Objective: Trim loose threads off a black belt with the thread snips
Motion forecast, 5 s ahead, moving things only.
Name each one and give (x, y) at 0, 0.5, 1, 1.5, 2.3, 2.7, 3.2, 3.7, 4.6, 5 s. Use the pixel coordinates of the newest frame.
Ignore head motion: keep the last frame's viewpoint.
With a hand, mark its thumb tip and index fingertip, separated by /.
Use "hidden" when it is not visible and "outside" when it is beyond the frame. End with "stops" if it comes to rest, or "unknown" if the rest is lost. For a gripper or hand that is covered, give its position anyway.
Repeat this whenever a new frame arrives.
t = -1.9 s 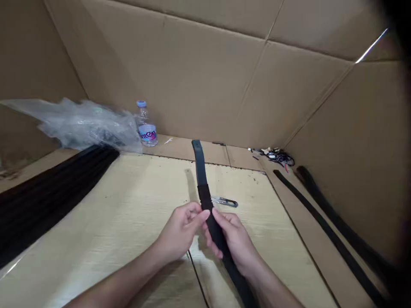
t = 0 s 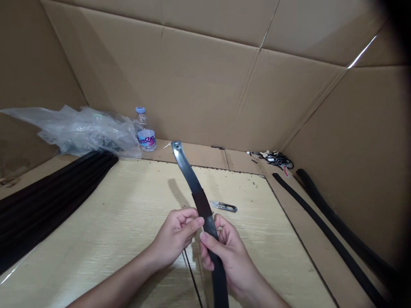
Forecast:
black curved belt strip: (207, 218) (209, 222) (208, 222) (200, 217) (196, 217) (204, 222) (200, 220) (203, 223) (199, 217) (200, 222)
thin dark brown cord: (191, 273) (194, 277) (196, 279) (186, 266) (184, 268) stops
left hand: (206, 221)/(205, 228) (211, 222)/(208, 235) (210, 219)/(205, 236) (195, 207)/(190, 219) (198, 210)/(188, 223) (194, 206)/(184, 226) (198, 211)/(186, 229) (200, 212)/(194, 233) (201, 215)/(196, 232) (201, 216)/(189, 234)
right hand: (202, 231)/(212, 235) (212, 217)/(212, 237) (210, 216)/(206, 236) (211, 222)/(203, 246) (203, 232)/(205, 229) (213, 216)/(212, 229) (206, 224)/(210, 234) (209, 220)/(211, 229) (200, 240)/(203, 227) (203, 232)/(202, 223)

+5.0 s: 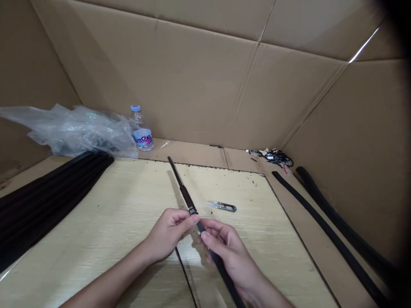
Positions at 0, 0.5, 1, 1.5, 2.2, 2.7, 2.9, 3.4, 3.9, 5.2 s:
black curved belt strip: (198, 222) (194, 215) (198, 221) (199, 215) (199, 220) (196, 211) (201, 213) (199, 216) (194, 208) (200, 214)
left hand: (199, 216)/(188, 235) (200, 216)/(195, 231) (199, 215)/(195, 236) (199, 213)/(193, 231) (200, 216)/(187, 234) (201, 219)/(187, 233) (200, 216)/(193, 235) (199, 219)/(181, 233) (202, 222)/(195, 236) (201, 218)/(195, 237)
right hand: (202, 233)/(200, 224) (204, 232)/(200, 218) (208, 227)/(199, 220) (207, 228)/(200, 219) (201, 236)/(198, 224) (203, 231)/(202, 213) (200, 237)/(202, 219) (195, 250)/(200, 226) (202, 240)/(202, 217) (209, 227)/(205, 226)

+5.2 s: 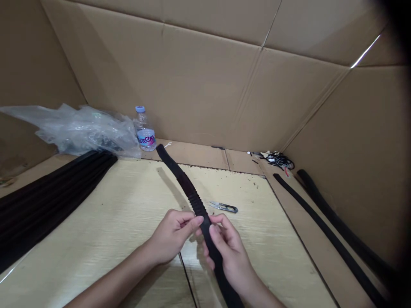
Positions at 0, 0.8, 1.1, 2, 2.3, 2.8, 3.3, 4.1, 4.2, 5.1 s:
black curved belt strip: (202, 215) (196, 208) (198, 208) (201, 215) (201, 210) (196, 203) (198, 206) (201, 203) (201, 203) (205, 211)
thin dark brown cord: (186, 275) (185, 276) (187, 275) (188, 274) (188, 273) (189, 277) (189, 277) (186, 281) (186, 281) (193, 283)
left hand: (203, 218)/(196, 237) (205, 223)/(201, 234) (204, 224)/(199, 239) (200, 216)/(185, 232) (200, 214)/(184, 229) (206, 223)/(194, 236) (205, 227)/(203, 243) (210, 224)/(212, 223) (209, 223)/(213, 224) (212, 225)/(214, 234)
right hand: (211, 227)/(206, 227) (208, 241)/(206, 222) (202, 245)/(205, 230) (204, 243)/(213, 230) (204, 239)/(222, 206) (205, 236)/(202, 225) (208, 234)/(213, 230) (207, 232)/(214, 228) (211, 224)/(211, 226) (213, 219)/(207, 237)

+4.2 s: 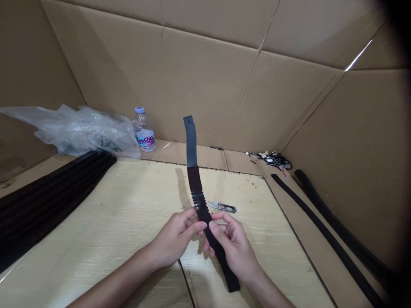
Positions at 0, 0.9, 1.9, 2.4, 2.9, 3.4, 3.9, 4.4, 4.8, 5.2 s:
black curved belt strip: (200, 203) (204, 211) (206, 212) (206, 213) (207, 213) (200, 211) (206, 215) (200, 215) (193, 212) (199, 217)
left hand: (208, 223)/(212, 224) (211, 225)/(213, 233) (210, 221)/(205, 231) (208, 219)/(202, 230) (208, 220)/(202, 229) (207, 222)/(199, 223) (211, 223)/(208, 235) (203, 221)/(200, 233) (199, 217)/(195, 229) (199, 214)/(193, 235)
right hand: (210, 224)/(210, 226) (212, 218)/(206, 237) (210, 218)/(205, 242) (213, 215)/(204, 246) (217, 214)/(202, 239) (204, 235)/(206, 232) (213, 215)/(209, 229) (196, 250)/(199, 240) (204, 226)/(198, 223) (209, 222)/(206, 230)

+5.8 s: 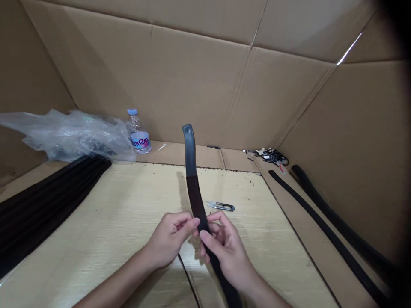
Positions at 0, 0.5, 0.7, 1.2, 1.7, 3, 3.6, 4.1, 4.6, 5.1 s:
black curved belt strip: (199, 213) (199, 216) (194, 216) (195, 211) (196, 216) (196, 212) (196, 206) (198, 207) (194, 202) (195, 208)
right hand: (203, 231)/(206, 227) (202, 230)/(194, 227) (204, 227)/(196, 218) (206, 228)/(206, 232) (207, 227)/(199, 227) (196, 246)/(200, 233) (199, 239)/(198, 229) (199, 245)/(205, 234) (195, 248)/(202, 232) (197, 253)/(202, 233)

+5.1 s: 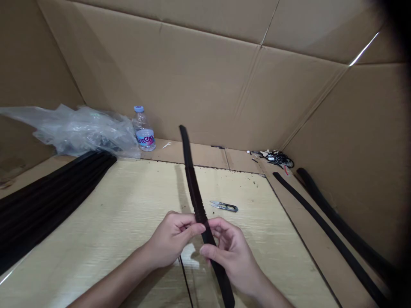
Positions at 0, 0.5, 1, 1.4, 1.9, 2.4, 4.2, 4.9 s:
left hand: (205, 226)/(200, 241) (206, 226)/(199, 238) (207, 229)/(202, 241) (202, 219)/(197, 237) (210, 227)/(210, 231) (211, 223)/(211, 231) (202, 213)/(197, 224) (202, 215)/(192, 224)
right hand: (200, 251)/(205, 232) (201, 244)/(201, 225) (201, 245)/(205, 229) (211, 234)/(212, 227) (202, 243)/(215, 229) (214, 218)/(217, 234) (204, 239)/(211, 232) (203, 239)/(208, 227)

